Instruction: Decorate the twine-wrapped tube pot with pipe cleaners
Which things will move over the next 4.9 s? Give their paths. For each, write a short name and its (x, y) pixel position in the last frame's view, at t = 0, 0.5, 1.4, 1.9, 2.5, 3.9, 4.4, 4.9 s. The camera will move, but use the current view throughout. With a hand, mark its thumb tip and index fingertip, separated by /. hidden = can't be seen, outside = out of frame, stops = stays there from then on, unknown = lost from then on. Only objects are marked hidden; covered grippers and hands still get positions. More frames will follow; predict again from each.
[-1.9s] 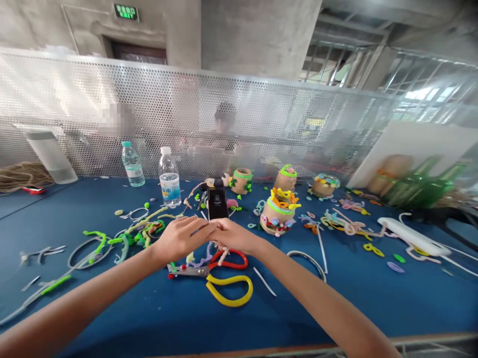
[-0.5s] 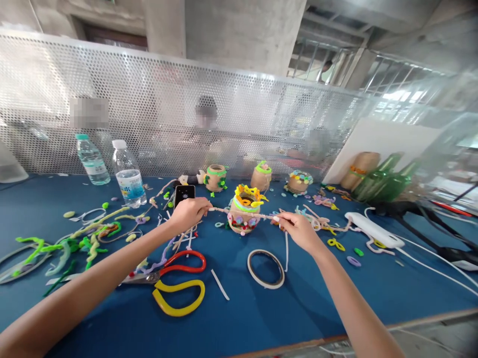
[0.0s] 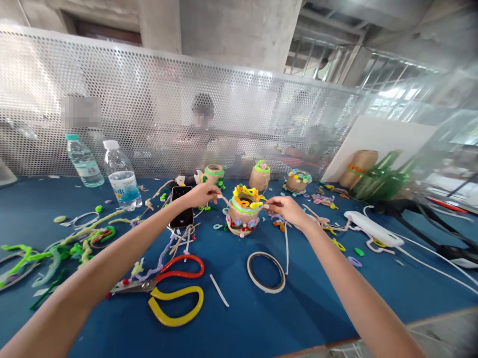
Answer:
long peach pipe cleaner: (243, 212) (245, 215) (259, 313) (218, 221) (203, 210) hidden (93, 207) (93, 207)
looped peach pipe cleaner with yellow bit: (313, 223) (313, 223) (313, 223) (313, 223) (313, 223) (317, 216) (299, 203) (310, 223)
left hand: (217, 196)/(220, 200) (220, 197)/(223, 201) (174, 300)/(184, 321) (208, 257)/(203, 225) (201, 245)/(199, 228) unknown
right hand: (263, 206)/(264, 209) (265, 208)/(267, 209) (338, 275)/(333, 274) (232, 282)/(227, 281) (229, 266)/(250, 218) (330, 206)/(334, 212) (310, 200)/(307, 200) (319, 226)/(317, 225)

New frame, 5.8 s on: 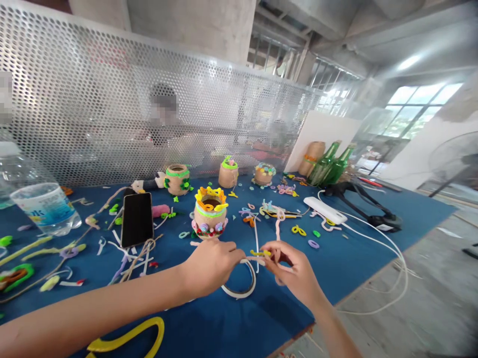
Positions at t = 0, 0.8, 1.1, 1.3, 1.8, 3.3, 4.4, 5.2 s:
looped peach pipe cleaner with yellow bit: (275, 249) (238, 255) stops
pale pink pipe cleaner with knobbed end: hidden (281, 210) (297, 189) (280, 165) (221, 217) (212, 223) (203, 313) (200, 345)
crumpled whitish scrap: (269, 209) (272, 209) (283, 212) (288, 230) stops
left hand: (235, 256)/(238, 262) (219, 264)/(230, 254) (221, 245)/(228, 244) (233, 230)/(243, 220) (212, 228)/(217, 228) (194, 216)/(194, 215) (100, 347)/(127, 331) outside
right hand: (262, 255)/(260, 253) (284, 209)/(284, 210) (299, 184)/(301, 180) (287, 168)/(288, 162) (230, 212)/(227, 207) (221, 222)/(222, 220) (229, 313)/(225, 333) (230, 308)/(236, 332)

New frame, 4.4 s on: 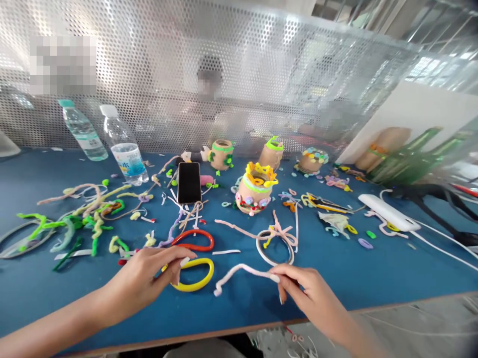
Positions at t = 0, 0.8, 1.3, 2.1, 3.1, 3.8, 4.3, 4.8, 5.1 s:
pale pink pipe cleaner with knobbed end: (245, 267) (243, 280) (226, 270) (218, 265) stops
pale pink pipe cleaner: (392, 233) (392, 233) (392, 233) (392, 233) (392, 233) (386, 230) (294, 240) (187, 306) (158, 303)
thin white tape roll: (275, 248) (275, 248) (275, 248) (275, 248) (263, 251) (252, 237) (249, 240) stops
left hand: (180, 262)/(195, 258) (209, 284)/(207, 304) (184, 281)/(194, 279) (156, 311)/(170, 292) (248, 239)/(256, 243) (245, 238)/(253, 227) (244, 264)/(252, 216) (153, 301)/(166, 298) (118, 296)/(133, 290)
right hand: (274, 273)/(267, 286) (279, 268)/(278, 289) (269, 262)/(268, 278) (278, 273)/(272, 265) (272, 250)/(267, 250) (385, 228)/(386, 225) (297, 232)/(296, 235) (211, 296)/(207, 302) (186, 299)/(184, 311)

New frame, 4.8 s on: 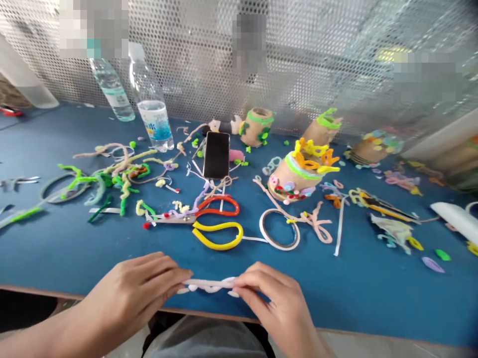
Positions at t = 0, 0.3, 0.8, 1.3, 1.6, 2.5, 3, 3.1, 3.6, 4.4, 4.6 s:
pale pink pipe cleaner: (209, 283) (178, 271) (165, 268) (167, 259) (182, 260) (193, 248) (189, 251) (191, 252) (194, 253) (192, 269) (188, 272)
left hand: (179, 281)/(192, 277) (143, 262)/(158, 258) (101, 260)/(117, 262) (146, 266)/(161, 263) (166, 261)/(182, 257) (166, 249)/(179, 261) (167, 253)/(179, 261) (166, 253)/(178, 262) (168, 258)/(182, 265) (165, 283)/(180, 282) unknown
right hand: (238, 284)/(234, 291) (211, 280)/(207, 289) (220, 272)/(210, 277) (177, 272)/(165, 258) (202, 256)/(182, 256) (205, 258)/(193, 265) (197, 262)/(181, 257) (198, 262)/(180, 259) (203, 257)/(190, 266) (192, 275)/(178, 280) (191, 282)/(174, 286)

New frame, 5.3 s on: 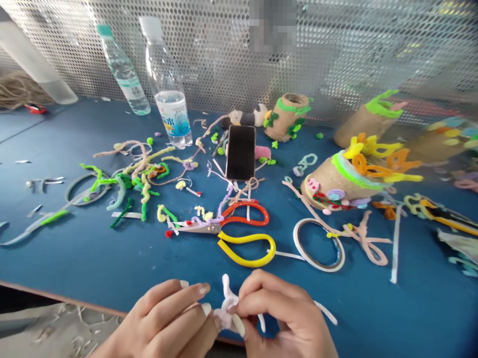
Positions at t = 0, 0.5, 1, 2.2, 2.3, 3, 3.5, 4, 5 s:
pale pink pipe cleaner: (226, 305) (228, 285) (229, 279) (231, 286) (233, 289) (237, 291) (237, 276) (220, 269) (247, 284)
left hand: (199, 317)/(208, 320) (208, 291)/(223, 291) (211, 288)/(220, 297) (214, 285)/(213, 300) (214, 288)/(216, 301) (244, 321)/(239, 259) (195, 254)/(208, 234) (207, 263)/(218, 257) (251, 288)/(248, 260)
right hand: (238, 306)/(233, 323) (243, 291)/(227, 302) (239, 293)/(222, 279) (252, 296)/(239, 299) (243, 302)/(238, 283) (257, 287)/(248, 296) (279, 265)/(268, 271) (237, 322)/(225, 290) (257, 282)/(250, 242)

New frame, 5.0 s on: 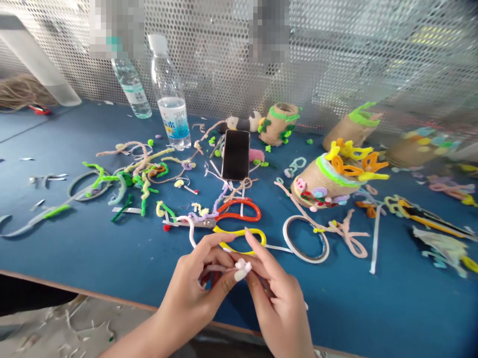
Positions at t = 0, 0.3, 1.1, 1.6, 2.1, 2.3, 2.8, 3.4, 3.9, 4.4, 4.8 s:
pale pink pipe cleaner: (238, 267) (236, 267) (245, 271) (234, 268) (232, 269) (235, 269) (244, 267) (246, 271) (249, 280) (250, 276) (242, 276)
left hand: (241, 270)/(239, 246) (235, 266)/(241, 269) (238, 288)/(256, 286) (230, 270)/(238, 267) (238, 269)/(238, 261) (239, 270)/(239, 262) (242, 263)/(246, 268) (245, 272)/(240, 272) (235, 276)/(241, 288) (233, 268)/(233, 277) (241, 269)/(237, 273)
right hand: (247, 267)/(241, 231) (240, 272)/(234, 241) (251, 264)/(245, 278) (252, 285)/(238, 281) (253, 281)/(239, 276) (251, 280)/(244, 284) (257, 285)/(249, 289) (262, 271)/(255, 274) (266, 266)/(262, 281) (269, 265)/(250, 253) (251, 273)/(246, 276)

